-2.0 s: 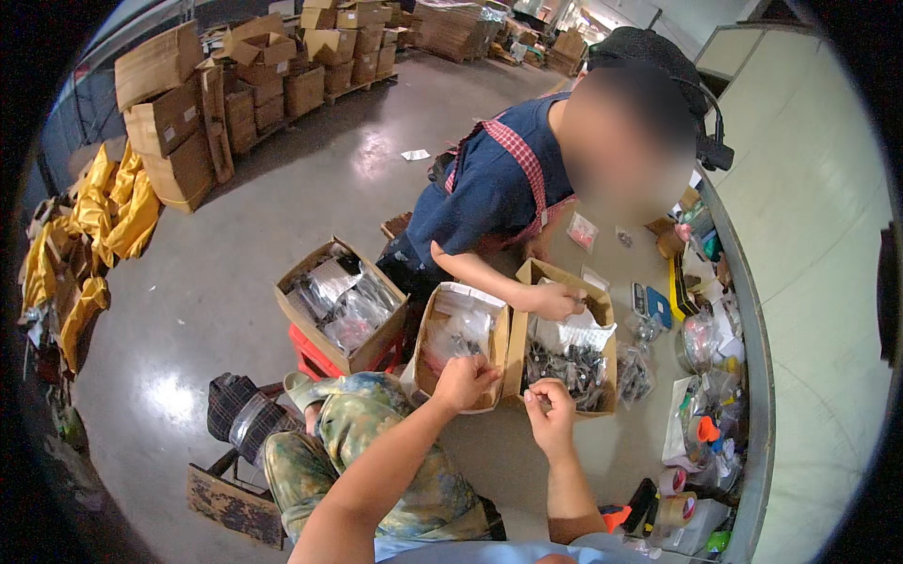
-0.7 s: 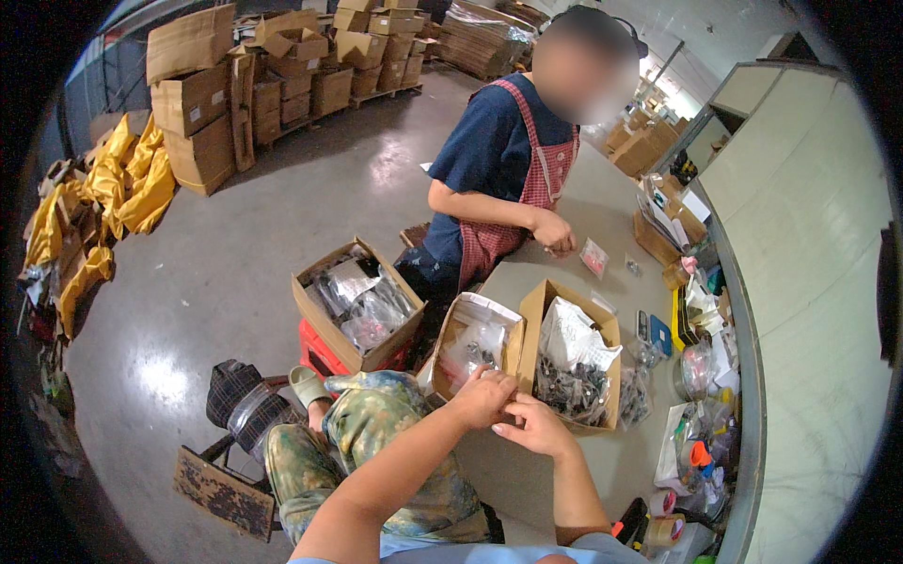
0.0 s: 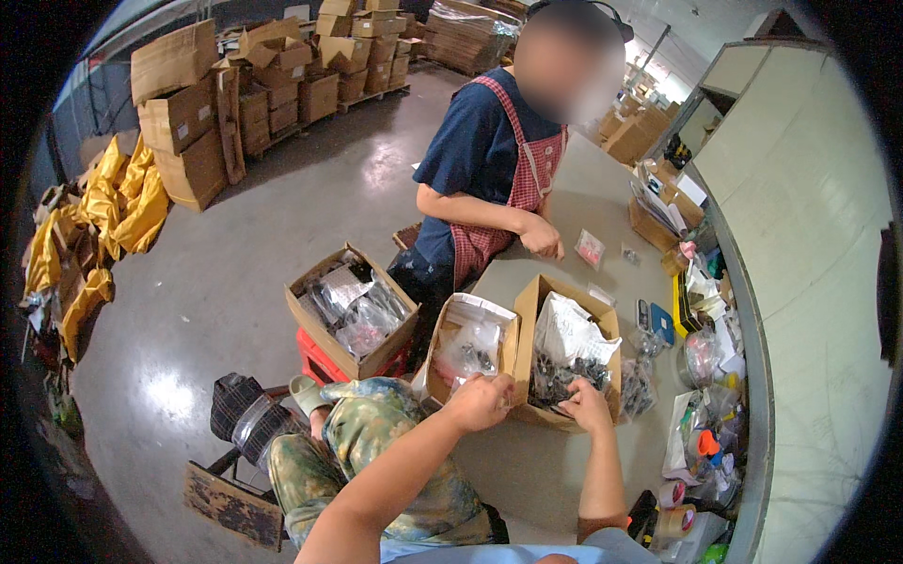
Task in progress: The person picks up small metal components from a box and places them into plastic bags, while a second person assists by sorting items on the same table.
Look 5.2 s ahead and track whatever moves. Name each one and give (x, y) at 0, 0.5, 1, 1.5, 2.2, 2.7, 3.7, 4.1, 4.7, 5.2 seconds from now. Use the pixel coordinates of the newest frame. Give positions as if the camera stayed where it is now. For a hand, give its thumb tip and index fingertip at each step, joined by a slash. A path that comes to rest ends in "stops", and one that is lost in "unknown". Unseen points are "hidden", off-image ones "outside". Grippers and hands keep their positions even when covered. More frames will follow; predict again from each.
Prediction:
bunch of small dark metal components: (573, 386) (590, 392) (604, 348) hidden hidden hidden hidden hidden hidden hidden
right hand: (561, 406)/(572, 392) (583, 398)/(589, 392) (611, 328)/(609, 338) (601, 337)/(600, 335) (587, 342)/(590, 341) (590, 346)/(594, 342) (596, 341)/(597, 340) (598, 335)/(600, 335) (524, 382)/(521, 379) (524, 383)/(525, 360)

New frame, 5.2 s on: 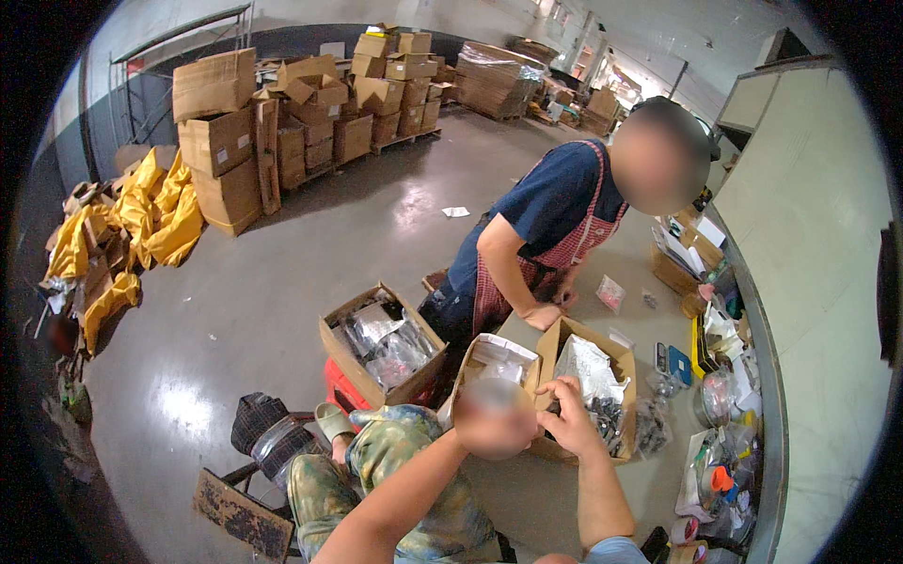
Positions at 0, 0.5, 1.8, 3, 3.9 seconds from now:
small clear zip bag: hidden (507, 442) (529, 428) (532, 424) hidden
left hand: (522, 442)/(533, 422) (525, 450)/(533, 443) (531, 411)/(535, 414) (518, 405)/(519, 410) (481, 414)/(480, 412)
right hand: (541, 416)/(543, 395) (525, 421)/(535, 413) (539, 420)/(549, 416) (560, 420)/(564, 425) (588, 422)/(592, 425)

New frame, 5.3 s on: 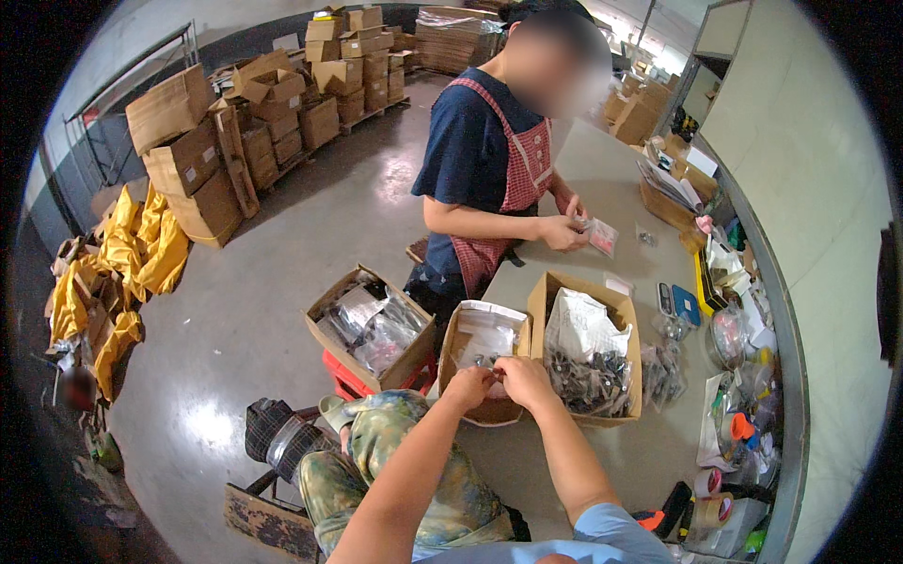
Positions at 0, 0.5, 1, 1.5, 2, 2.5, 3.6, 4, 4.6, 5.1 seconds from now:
small clear zip bag: (494, 381) (501, 379) (510, 383) (506, 370) (507, 378) (508, 384) (505, 389) (511, 388) hidden hidden
bunch of small dark metal components: hidden hidden hidden hidden hidden (605, 386) hidden hidden (612, 313) (584, 339)
left hand: (493, 378)/(492, 376) (503, 362)/(498, 360) (511, 368)/(505, 363) (508, 388)/(512, 354) (514, 392)/(518, 367) (518, 391)/(514, 377) (512, 392)/(508, 382) (514, 392)/(511, 381) (514, 389)/(516, 378) (512, 396)/(520, 387)
right hand: (504, 371)/(500, 366) (519, 352)/(521, 349) (520, 372)/(523, 362) (499, 406)/(509, 391) (500, 418)/(506, 403) (592, 409)/(607, 385) (617, 311)/(617, 316) (609, 331)/(609, 328) (614, 312)/(620, 315) (523, 382)/(520, 372)

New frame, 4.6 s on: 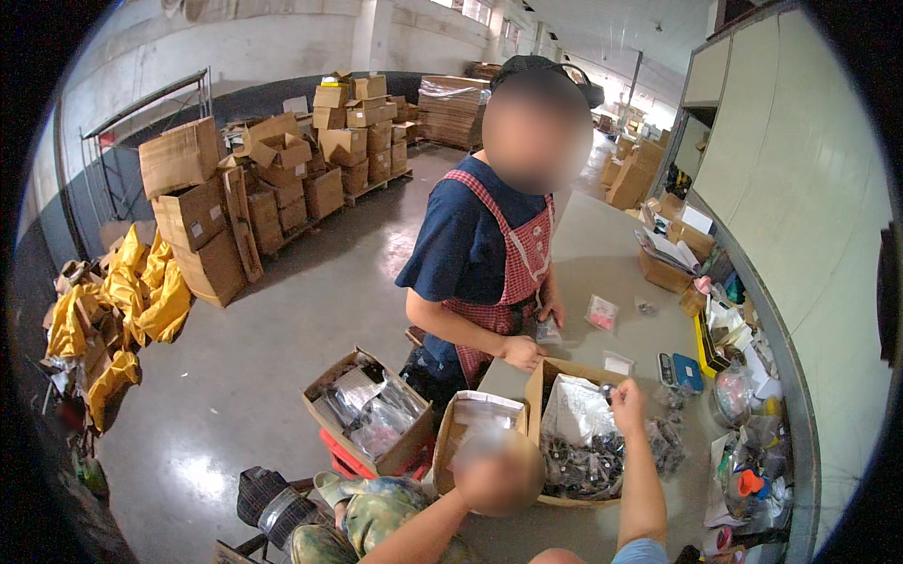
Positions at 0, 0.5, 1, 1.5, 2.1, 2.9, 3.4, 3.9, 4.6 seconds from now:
small clear zip bag: hidden hidden hidden (484, 498) (507, 475) (507, 482) (509, 478) (560, 460) hidden
bunch of small dark metal components: (611, 393) (582, 423) (541, 461) (484, 503) (507, 480) (507, 485) (507, 481) (549, 470) hidden
left hand: (512, 472)/(514, 462) (510, 480)/(518, 471) (516, 482)/(522, 468) (501, 477)/(519, 461) (508, 460)/(518, 457) (510, 464)/(510, 466) (503, 458)/(505, 461) (495, 463)/(490, 459) (474, 484)/(474, 482)
right hand: (613, 392)/(619, 395) (518, 473)/(515, 462) (516, 463)/(508, 456) (506, 474)/(498, 464) (518, 475)/(526, 470) (517, 472)/(524, 468) (528, 476)/(534, 473) (594, 451)/(590, 454) (576, 466)/(579, 461)

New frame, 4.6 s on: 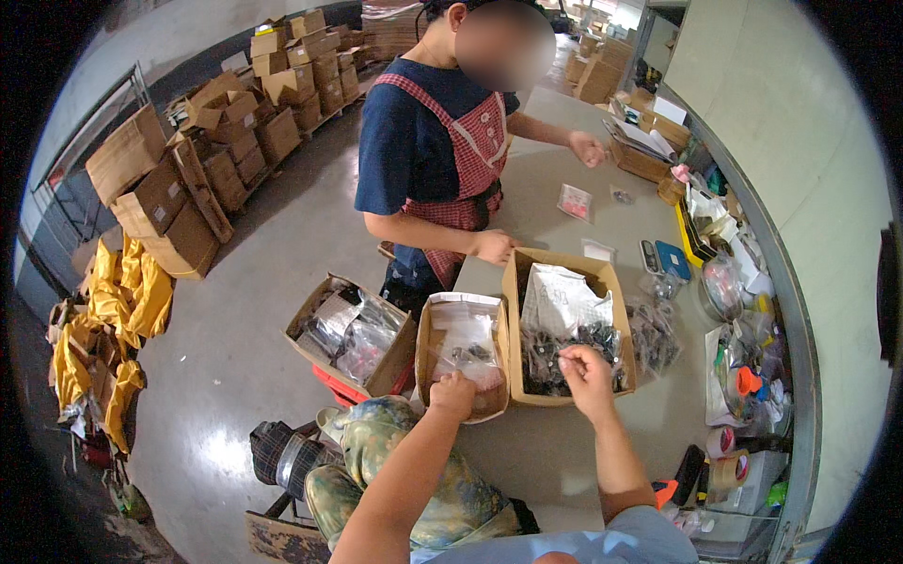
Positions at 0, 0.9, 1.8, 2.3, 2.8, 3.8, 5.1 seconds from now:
small clear zip bag: hidden (491, 369) (484, 376) (482, 379) (495, 385) hidden (483, 408)
left hand: (465, 393)/(465, 390) (489, 367)/(500, 365) (493, 367)/(492, 369) (493, 391)/(493, 366) (502, 396)/(501, 372) (503, 388)/(501, 358) (509, 399)/(518, 373)
right hand: (562, 361)/(565, 356) (502, 378)/(502, 355) (510, 371)/(514, 361) (482, 416)/(486, 400) (600, 372)/(602, 369) (593, 302)/(589, 298) (497, 380)/(497, 379)

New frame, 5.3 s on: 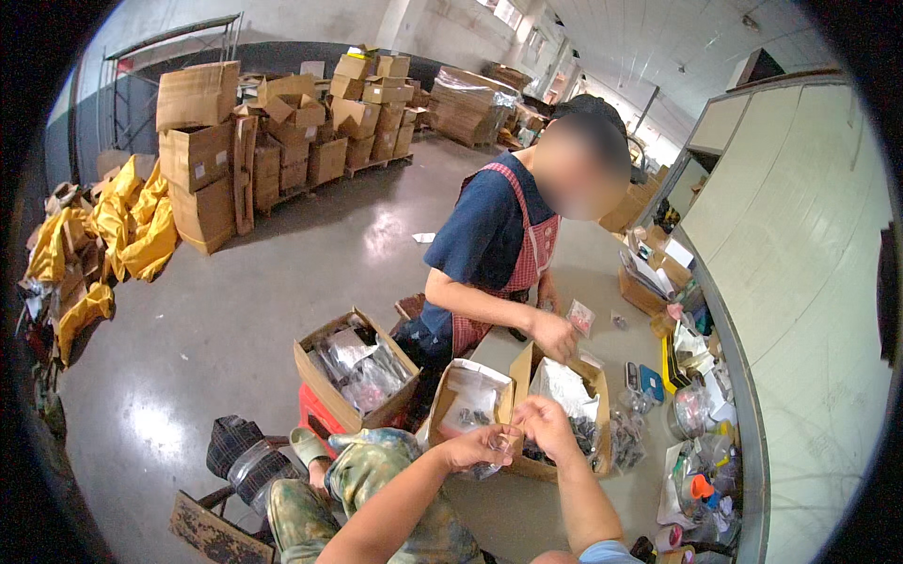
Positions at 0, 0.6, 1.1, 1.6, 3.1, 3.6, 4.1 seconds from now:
small clear zip bag: (487, 458) (490, 464) (484, 465) (489, 452) (499, 450) (502, 441) (632, 415)
bunch of small dark metal components: hidden (489, 469) (483, 469) (486, 457) (497, 455) (497, 448) (626, 428)
left hand: (510, 462)/(520, 440) (511, 449)/(525, 434) (503, 439)/(521, 421) (508, 428)/(514, 417) (504, 425)/(503, 432) (499, 423)/(499, 429) (463, 431)/(461, 429)
right hand: (521, 406)/(514, 413) (524, 441)/(513, 429) (508, 446)/(504, 437) (510, 441)/(509, 432) (514, 433)/(518, 433) (518, 444)/(521, 446) (638, 415)/(637, 419)

